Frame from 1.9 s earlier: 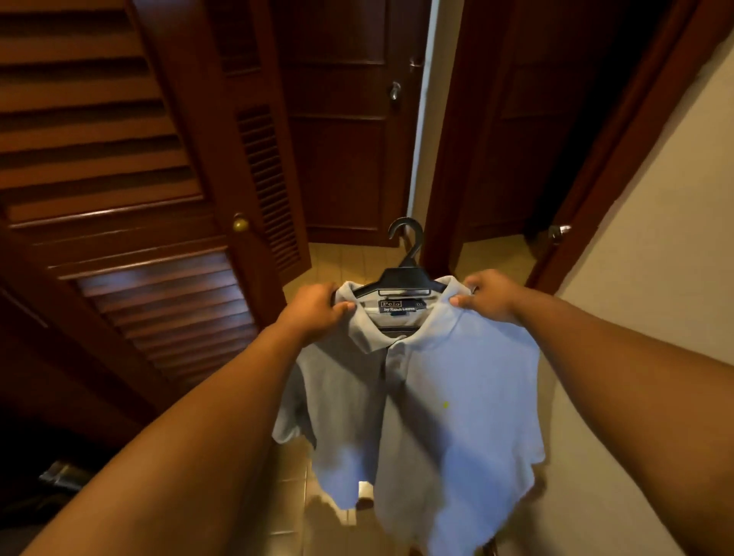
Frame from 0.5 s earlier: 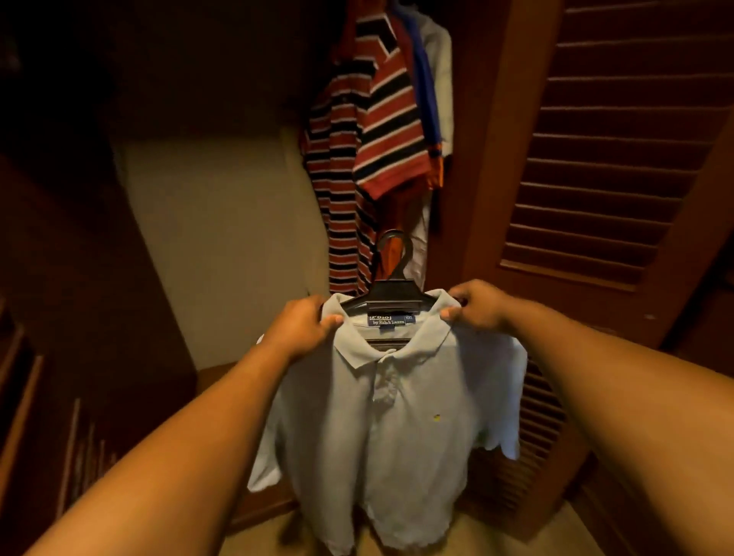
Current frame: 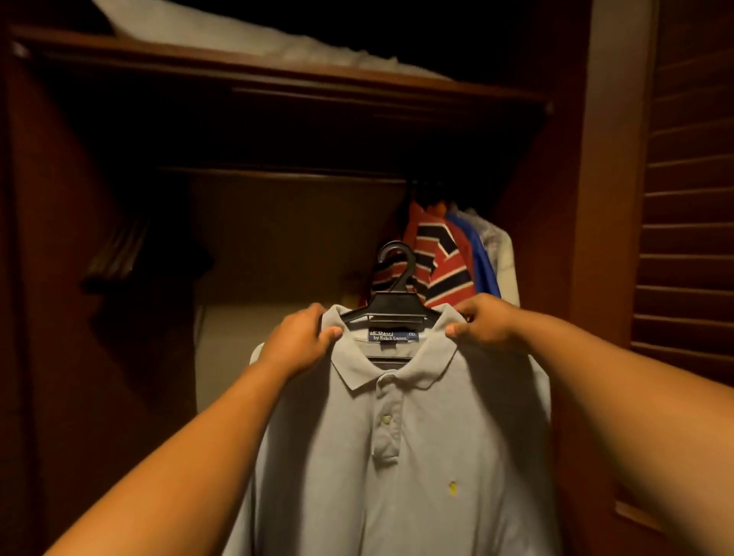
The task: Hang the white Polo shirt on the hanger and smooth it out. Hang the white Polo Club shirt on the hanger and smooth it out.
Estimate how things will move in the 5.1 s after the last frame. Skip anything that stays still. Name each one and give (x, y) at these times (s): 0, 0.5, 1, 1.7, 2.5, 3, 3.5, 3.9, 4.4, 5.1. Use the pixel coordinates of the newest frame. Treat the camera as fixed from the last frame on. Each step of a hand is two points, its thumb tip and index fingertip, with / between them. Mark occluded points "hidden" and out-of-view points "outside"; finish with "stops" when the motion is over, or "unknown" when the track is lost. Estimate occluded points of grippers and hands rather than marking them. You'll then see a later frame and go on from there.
light grey-blue polo shirt with black hanger: (396, 453) (416, 328) (422, 301) (421, 293) (419, 289) (416, 297) (416, 297) (401, 298) (418, 343) (418, 343)
left hand: (338, 327)/(324, 321) (351, 238)/(343, 232) (372, 230)/(368, 225) (373, 231)/(376, 233) (377, 232)/(373, 232) (373, 242)/(371, 242) (373, 239)/(371, 240) (357, 233)/(358, 233) (333, 271)/(326, 267) outside
right hand: (443, 331)/(444, 331) (434, 232)/(437, 236) (425, 218)/(433, 217) (406, 210)/(411, 208) (399, 208)/(400, 200) (396, 216)/(396, 211) (399, 215)/(401, 205) (390, 207)/(399, 201) (363, 232)/(367, 223) outside

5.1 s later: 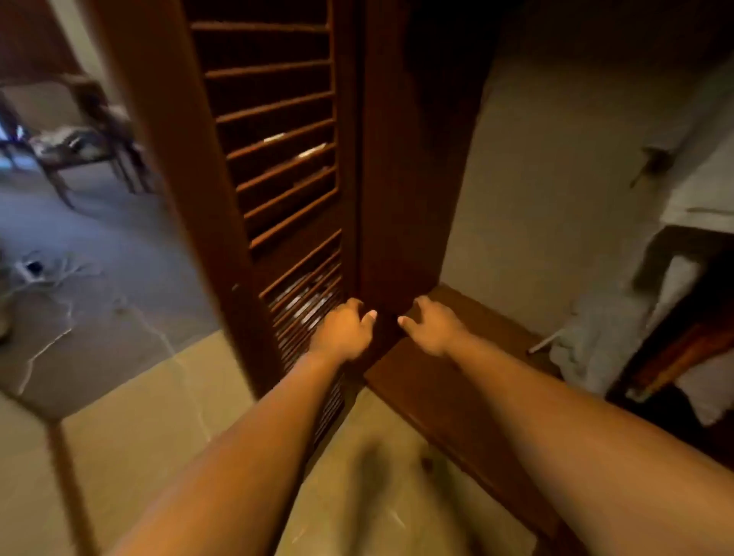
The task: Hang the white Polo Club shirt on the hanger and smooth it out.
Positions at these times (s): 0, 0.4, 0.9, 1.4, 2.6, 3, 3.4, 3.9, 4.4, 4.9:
left hand: (372, 310)/(358, 305) (186, 447)/(172, 440) (101, 381)/(86, 380) (66, 291)/(59, 293) (98, 143)/(96, 145) (105, 125)/(104, 127) (123, 106)/(123, 108) (153, 102)/(155, 104) (172, 115)/(174, 116) (177, 126)/(180, 127)
right hand: (399, 316)/(415, 303) (218, 446)/(242, 418) (122, 368)/(146, 342) (95, 289)/(119, 279) (111, 145)/(127, 146) (119, 128)/(133, 129) (137, 110)/(148, 112) (166, 105)/(177, 109) (190, 117)/(197, 119) (200, 124)/(205, 126)

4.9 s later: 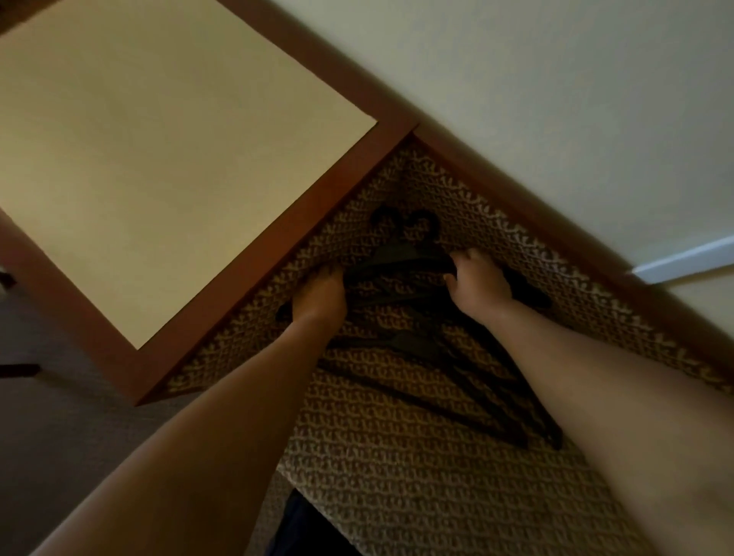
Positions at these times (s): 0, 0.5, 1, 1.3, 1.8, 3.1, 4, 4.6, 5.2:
black plastic hanger: (404, 267) (406, 268) (419, 272) (375, 270) (162, 187) (196, 64) (220, 50) (221, 35) (201, 23)
left hand: (335, 286)/(337, 269) (337, 283)/(339, 272) (342, 274)/(346, 261) (275, 242)/(276, 229) (24, 149)/(50, 149) (126, 6)/(142, 12) outside/(170, 5) outside outside
right hand: (447, 271)/(451, 256) (464, 274)/(461, 269) (496, 283)/(496, 273) (446, 279)/(451, 264) (213, 213)/(222, 215) (225, 81)/(238, 87) (254, 74)/(264, 81) (256, 68)/(275, 60) outside

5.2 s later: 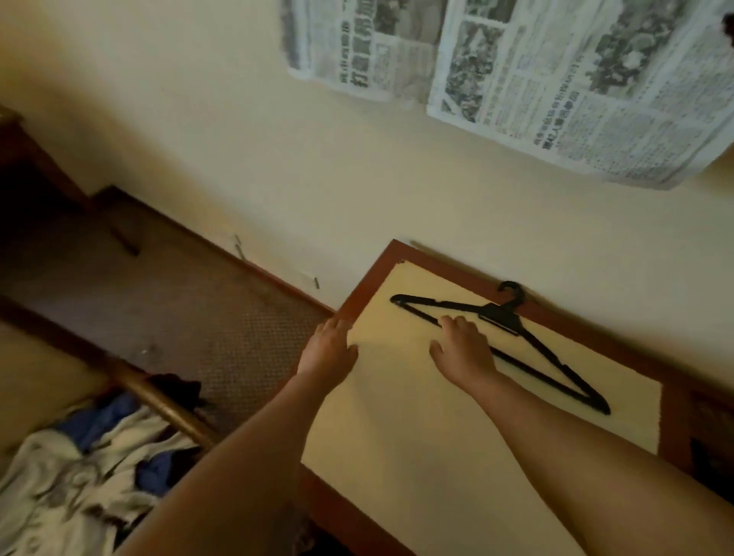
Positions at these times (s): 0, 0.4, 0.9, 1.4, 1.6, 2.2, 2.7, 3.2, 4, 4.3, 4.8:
white Polo Club shirt: (69, 499) (69, 499) (69, 499) (69, 499) (204, 521) (203, 523) (177, 517) (174, 457) (414, 480) (441, 479) (447, 455)
left hand: (357, 340)/(353, 316) (168, 430)/(151, 416) outside outside outside outside outside outside (369, 412)/(372, 402) (394, 356)/(408, 364) (447, 286)/(446, 299)
right hand: (432, 337)/(441, 321) (233, 398)/(245, 366) (3, 553)/(29, 511) (7, 491)/(28, 468) (43, 467)/(56, 446) (38, 472)/(43, 472) (14, 491)/(23, 490) outside outside (708, 523)/(687, 518) (661, 407)/(660, 410)

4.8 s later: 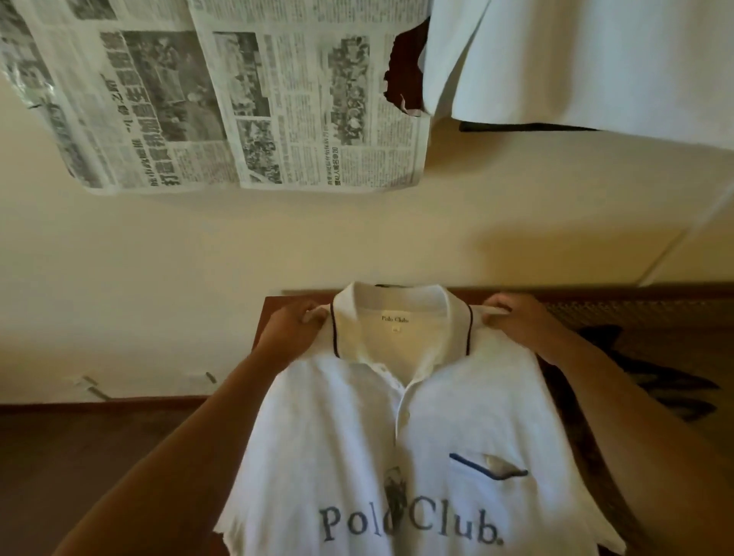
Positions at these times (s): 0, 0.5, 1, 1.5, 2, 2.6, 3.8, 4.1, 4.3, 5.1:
black plastic hanger: (380, 308) (380, 308) (380, 308) (380, 308) (384, 308) (437, 274) (370, 324) (372, 325) (375, 326) (365, 339)
white Polo Club shirt: (401, 453) (392, 434) (391, 450) (388, 457) (390, 452) (387, 440) (386, 447) (387, 452) (387, 456) (392, 451)
left hand: (317, 311)/(322, 321) (293, 310)/(292, 313) (306, 327)/(307, 329) (358, 327)/(338, 333) (352, 319)/(338, 327) (330, 310)/(329, 314) (353, 325)/(345, 311) (385, 340)/(391, 335) (395, 341)/(398, 344) (372, 361)/(380, 357)
right hand: (481, 316)/(482, 319) (466, 294)/(482, 311) (458, 319)/(462, 322) (391, 308)/(399, 310) (398, 305)/(392, 306) (452, 263)/(448, 255) (396, 313)/(397, 311) (399, 349)/(419, 345) (422, 349)/(426, 348) (459, 347)/(460, 363)

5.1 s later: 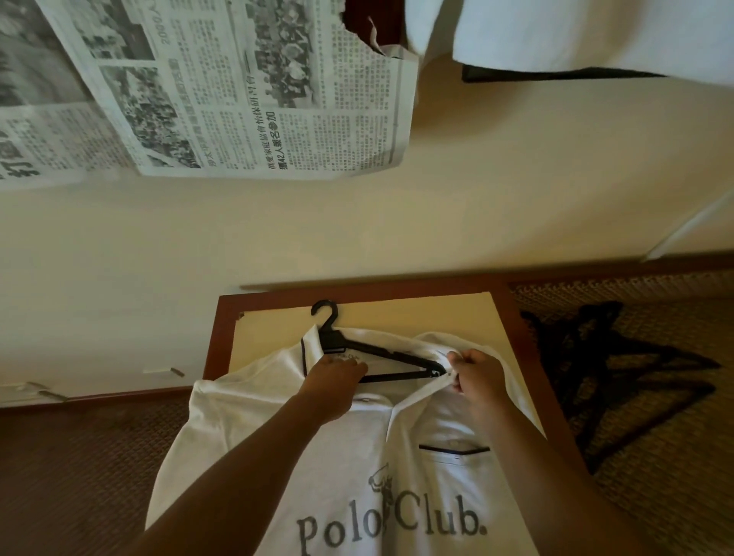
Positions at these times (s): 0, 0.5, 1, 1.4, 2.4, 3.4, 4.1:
black plastic hanger: (341, 347) (344, 333) (341, 325) stops
left hand: (351, 377)/(360, 369) (363, 363)/(364, 353) (351, 352)/(354, 347) (344, 413)/(354, 403) (361, 390)/(364, 393) (368, 394)/(375, 397) (365, 394)/(373, 397)
right hand: (452, 356)/(454, 373) (424, 340)/(427, 355) (374, 341)/(376, 350) (359, 406)/(371, 407) (384, 391)/(379, 391) (386, 391)/(378, 396) (380, 393)/(375, 396)

